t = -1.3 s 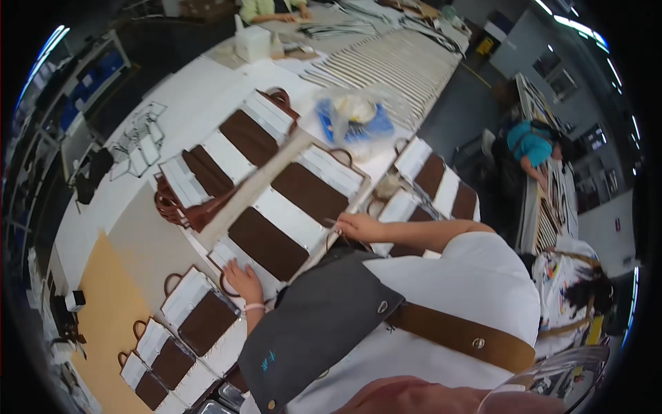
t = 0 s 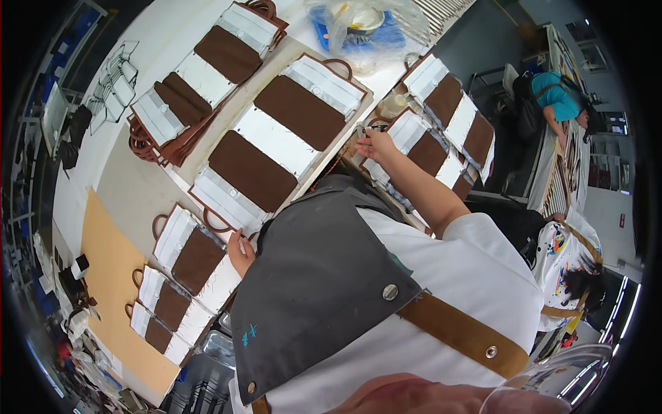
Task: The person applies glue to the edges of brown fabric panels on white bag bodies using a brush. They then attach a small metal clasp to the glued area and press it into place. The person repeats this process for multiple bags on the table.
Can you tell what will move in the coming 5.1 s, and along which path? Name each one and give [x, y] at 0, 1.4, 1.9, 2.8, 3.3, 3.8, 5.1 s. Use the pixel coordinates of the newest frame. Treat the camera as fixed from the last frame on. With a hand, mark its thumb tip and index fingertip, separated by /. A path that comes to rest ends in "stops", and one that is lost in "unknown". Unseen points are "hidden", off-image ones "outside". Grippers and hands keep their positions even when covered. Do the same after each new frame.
left hand: [243, 239]/[238, 230] [241, 204]/[234, 194] [257, 192]/[237, 178] stops
right hand: [364, 130]/[362, 133] [382, 19]/[383, 18] [396, 20]/[395, 22] [394, 33]/[394, 25] [393, 30]/[392, 25] [385, 38]/[380, 28] [378, 29]/[375, 20]

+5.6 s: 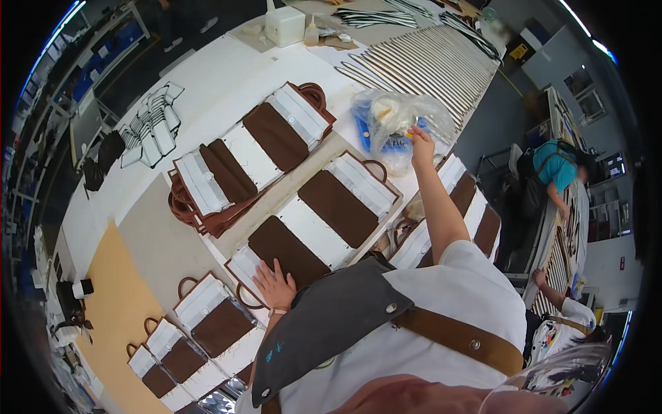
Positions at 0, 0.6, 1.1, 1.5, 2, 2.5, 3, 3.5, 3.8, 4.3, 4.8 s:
yellow-handled glue brush: [410, 132] [414, 126] [416, 144] [385, 163] [352, 188] [354, 197] [354, 197] [353, 196] [352, 196] [354, 198] [359, 190]
right hand: [414, 134]/[413, 125] [416, 131]/[412, 126] [418, 146]/[417, 142] [396, 149]/[391, 150] [359, 169]/[352, 171] [358, 174]/[350, 176] [358, 175]/[349, 176] [358, 174]/[349, 176] [357, 174]/[349, 176] [358, 174]/[348, 176] [362, 169]/[353, 171]

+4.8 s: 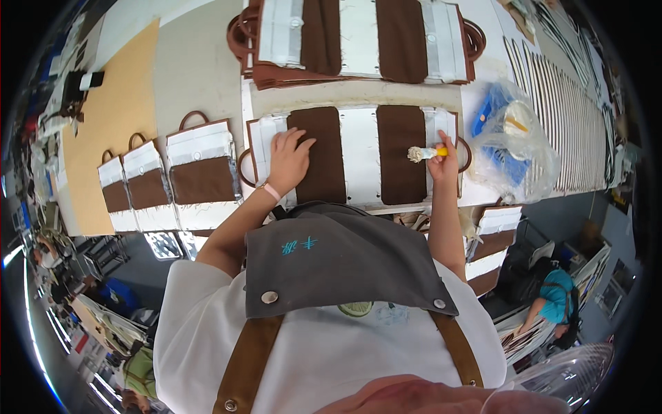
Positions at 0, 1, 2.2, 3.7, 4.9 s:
yellow-handled glue brush: [430, 152] [442, 143] [454, 153] [275, 118] [323, 123]
left hand: [306, 152]/[315, 140] [267, 141]/[267, 129] [267, 198]/[267, 195] [287, 151]/[282, 130] [288, 150]/[284, 131]
right hand: [450, 138]/[440, 131] [462, 135]/[450, 131] [473, 150]/[467, 153] [274, 122]/[273, 117] [326, 131]/[317, 124]

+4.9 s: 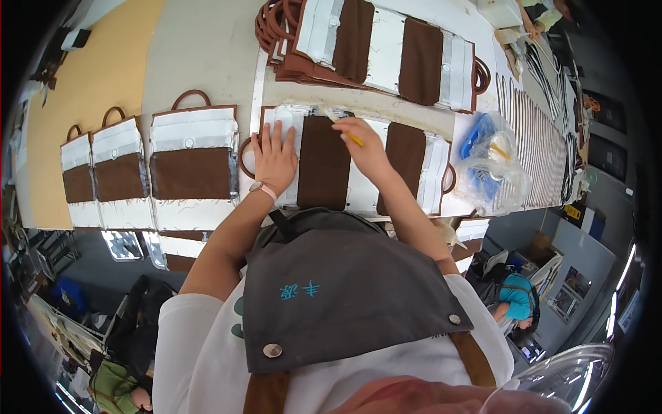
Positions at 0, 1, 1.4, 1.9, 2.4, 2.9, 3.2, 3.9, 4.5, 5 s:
yellow-handled glue brush: [343, 128] [412, 137] [405, 138] [434, 144] [423, 150] [452, 149] [450, 149] [417, 132] [429, 137] [302, 109]
right hand: [345, 137]/[337, 128] [407, 145]/[407, 139] [410, 145]/[409, 136] [426, 150]/[424, 143] [425, 152]/[423, 147] [449, 154]/[451, 145] [447, 154]/[451, 146] [426, 130]/[426, 132] [418, 134]/[420, 134] [300, 113]/[303, 110]

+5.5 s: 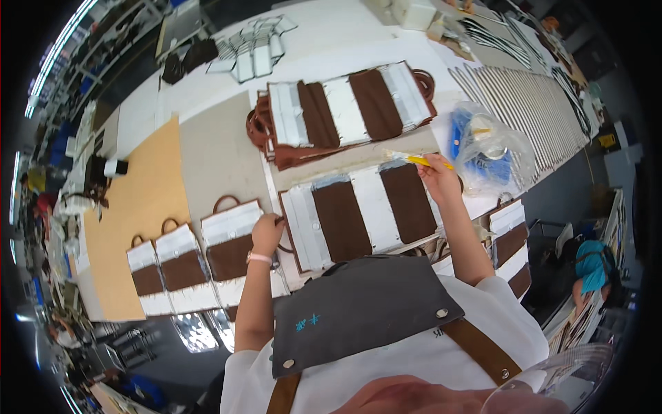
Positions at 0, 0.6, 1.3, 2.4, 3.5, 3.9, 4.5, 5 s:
yellow-handled glue brush: [417, 159] [561, 200] [550, 221] [520, 168] [411, 53] [418, 55] [506, 48] [473, 154]
white bag body with brown panels: [374, 210] [468, 150] outside [426, 68] stops
white bag body with brown panels: [344, 110] [344, 110] [344, 110] [344, 110] [345, 111] [346, 109] [364, 70] [376, 207]
left hand: [284, 222]/[279, 221] outside/[384, 22] outside [349, 109]/[347, 100] [276, 122]/[276, 112] [261, 126]/[262, 117] [255, 128]/[255, 122] [281, 238]/[278, 231]
right hand: [430, 156]/[428, 156] [570, 230]/[569, 219] [557, 246]/[557, 237] [535, 188]/[529, 175] [417, 75]/[414, 71] [426, 79]/[425, 77] [492, 64]/[490, 55] [465, 167]/[461, 157]

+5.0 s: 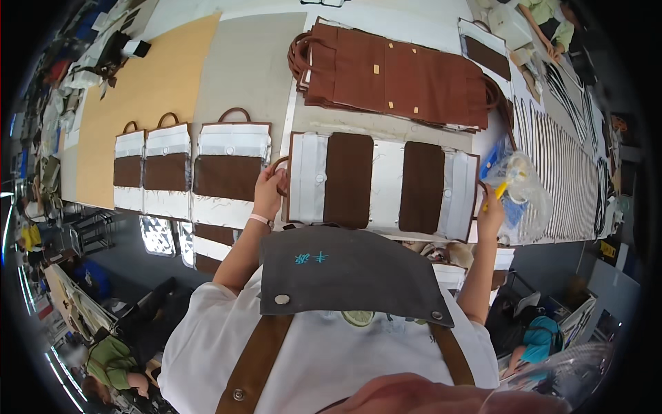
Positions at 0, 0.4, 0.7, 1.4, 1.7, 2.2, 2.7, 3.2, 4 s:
yellow-handled glue brush: [502, 188] [494, 192] [494, 188] [465, 185] [462, 179] [459, 172] [456, 172] [447, 169] [441, 177]
left hand: [279, 171]/[279, 163] [275, 162]/[273, 154] [273, 162]/[273, 154] [267, 163]/[269, 155] [272, 165]/[273, 158] [269, 164]/[268, 156] [290, 146]/[289, 134] [306, 132]/[300, 128] [303, 125]/[305, 122]
right hand: [488, 195]/[489, 184] [482, 203]/[482, 190] [479, 204]/[480, 191] [452, 206]/[452, 195] [451, 202]/[450, 190] [451, 193]/[451, 186] [441, 185]/[444, 173] [471, 179]/[456, 168] [464, 185]/[450, 181]

